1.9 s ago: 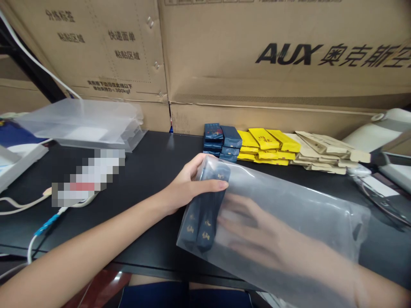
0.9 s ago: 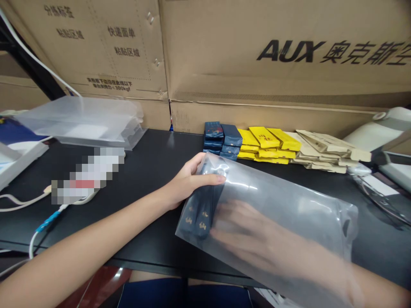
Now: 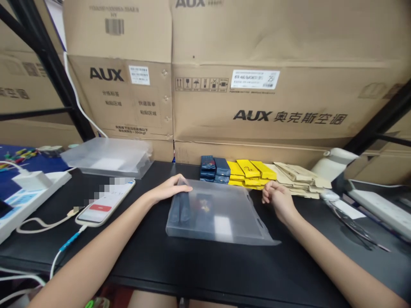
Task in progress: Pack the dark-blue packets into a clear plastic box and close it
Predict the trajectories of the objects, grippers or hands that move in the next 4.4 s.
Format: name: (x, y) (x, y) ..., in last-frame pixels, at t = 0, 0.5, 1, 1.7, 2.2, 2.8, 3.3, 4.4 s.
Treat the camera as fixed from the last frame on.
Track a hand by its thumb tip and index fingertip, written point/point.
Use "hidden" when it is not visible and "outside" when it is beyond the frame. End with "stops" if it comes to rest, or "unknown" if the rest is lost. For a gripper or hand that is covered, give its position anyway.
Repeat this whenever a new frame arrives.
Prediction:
dark-blue packet: (207, 162) (207, 162) (209, 162) (219, 167) (229, 186) (233, 199) (272, 194) (244, 209)
left hand: (193, 188)/(188, 187) (197, 171)/(195, 169) (204, 168)/(204, 168) (203, 175)/(203, 177) (206, 194)/(211, 197) (212, 203)/(215, 202) (207, 196)/(207, 182) (200, 188)/(201, 179)
right hand: (265, 192)/(267, 190) (268, 190)/(270, 189) (267, 188)/(270, 190) (265, 188)/(267, 189) (258, 183)/(250, 181) (248, 193)/(247, 185) (275, 177)/(282, 180) (255, 208)/(256, 210)

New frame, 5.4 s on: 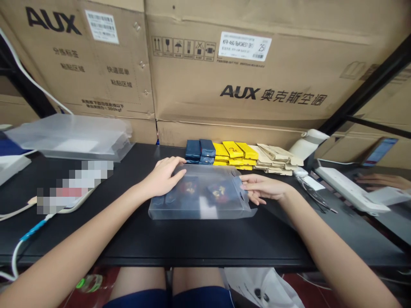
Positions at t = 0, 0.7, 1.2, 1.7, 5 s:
clear plastic box: (200, 192) (210, 195) (214, 199) (216, 198) (230, 223)
dark-blue packet: (223, 192) (216, 199) (199, 202) (197, 199) (199, 212)
left hand: (185, 171)/(186, 165) (191, 172)/(192, 166) (190, 167)/(196, 164) (185, 167)/(184, 159) (201, 188)/(197, 182)
right hand: (240, 188)/(233, 186) (220, 189)/(215, 183) (214, 202)/(209, 196) (213, 198)/(206, 196) (199, 237)/(190, 195)

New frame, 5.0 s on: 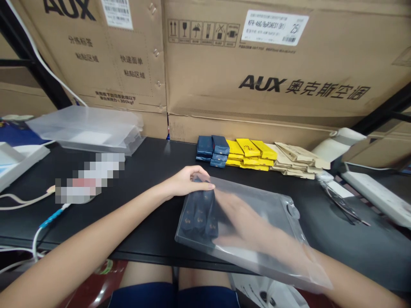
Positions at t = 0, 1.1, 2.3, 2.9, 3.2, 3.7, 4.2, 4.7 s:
clear plastic box: (244, 227) (245, 227) (224, 194) stops
dark-blue packet: (212, 214) (211, 215) (202, 189) stops
dark-blue packet: (205, 145) (205, 145) (205, 145) (205, 145) (205, 145) (204, 144) (189, 134) (222, 154)
left hand: (215, 188)/(210, 181) (216, 187)/(210, 181) (196, 165)/(194, 163) (195, 152)/(196, 154) (204, 149)/(200, 150) (200, 147)/(191, 152) (180, 139)/(178, 141) (199, 159)/(197, 163)
right hand: (212, 240)/(203, 194) (211, 247)/(203, 204) (243, 176)/(240, 173) (277, 159)/(277, 156) (283, 158)/(283, 154) (278, 158)/(279, 156) (271, 161)/(270, 156) (268, 163)/(264, 161)

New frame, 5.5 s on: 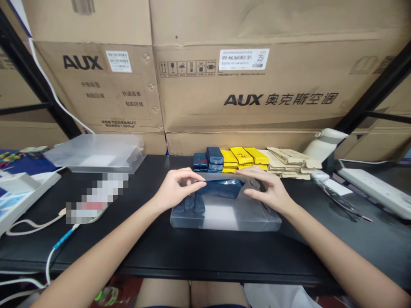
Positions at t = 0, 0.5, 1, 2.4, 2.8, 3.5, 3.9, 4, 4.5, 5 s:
dark-blue packet: (220, 179) (240, 168) (270, 165) (253, 157) (256, 158) (252, 158) (254, 159) (256, 155) (257, 153) (257, 151)
left hand: (205, 183)/(204, 183) (187, 166)/(185, 158) (192, 187)/(192, 178) stops
right hand: (241, 191)/(236, 176) (253, 173)/(256, 173) (272, 157)/(270, 160) (253, 172)/(268, 168) (262, 157)/(263, 161) (254, 165)/(260, 160) (254, 169)/(266, 166) (256, 167)/(263, 163) (257, 166)/(267, 164) (257, 165)/(263, 159)

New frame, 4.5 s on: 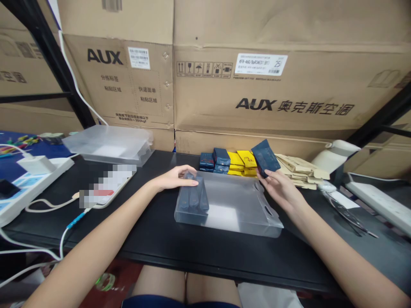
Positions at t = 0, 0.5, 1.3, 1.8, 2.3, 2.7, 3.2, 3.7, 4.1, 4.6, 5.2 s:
dark-blue packet: (266, 158) (266, 156) (269, 161) (272, 160) (270, 161) (267, 160) (273, 158) (275, 164) (279, 164) (272, 166) (267, 167)
right hand: (264, 171)/(274, 170) (264, 169)/(271, 165) (275, 161)/(273, 161) (271, 164)/(272, 161) (274, 162)/(273, 162) (274, 162)/(271, 163) (264, 169)/(270, 164) (267, 167)/(270, 164) (264, 170)/(268, 165) (271, 166)/(264, 167) (261, 172)/(259, 167)

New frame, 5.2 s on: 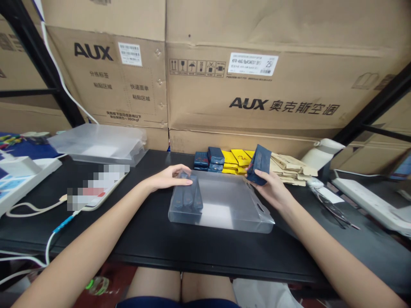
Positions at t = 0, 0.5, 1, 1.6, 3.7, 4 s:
clear plastic box: (220, 201) (219, 201) (219, 202) (202, 198) (211, 198) (213, 196)
dark-blue packet: (259, 165) (263, 167) (261, 167) (265, 175) (246, 189) (242, 189)
left hand: (192, 183)/(191, 175) (192, 183)/(191, 175) (192, 181)/(191, 174) (181, 174)/(183, 165) (184, 176)/(186, 168) (185, 176)/(186, 168)
right hand: (254, 170)/(252, 165) (251, 174)/(253, 168) (250, 175)/(252, 169) (271, 189)/(266, 183) (245, 190)/(242, 186) (243, 192)/(240, 186)

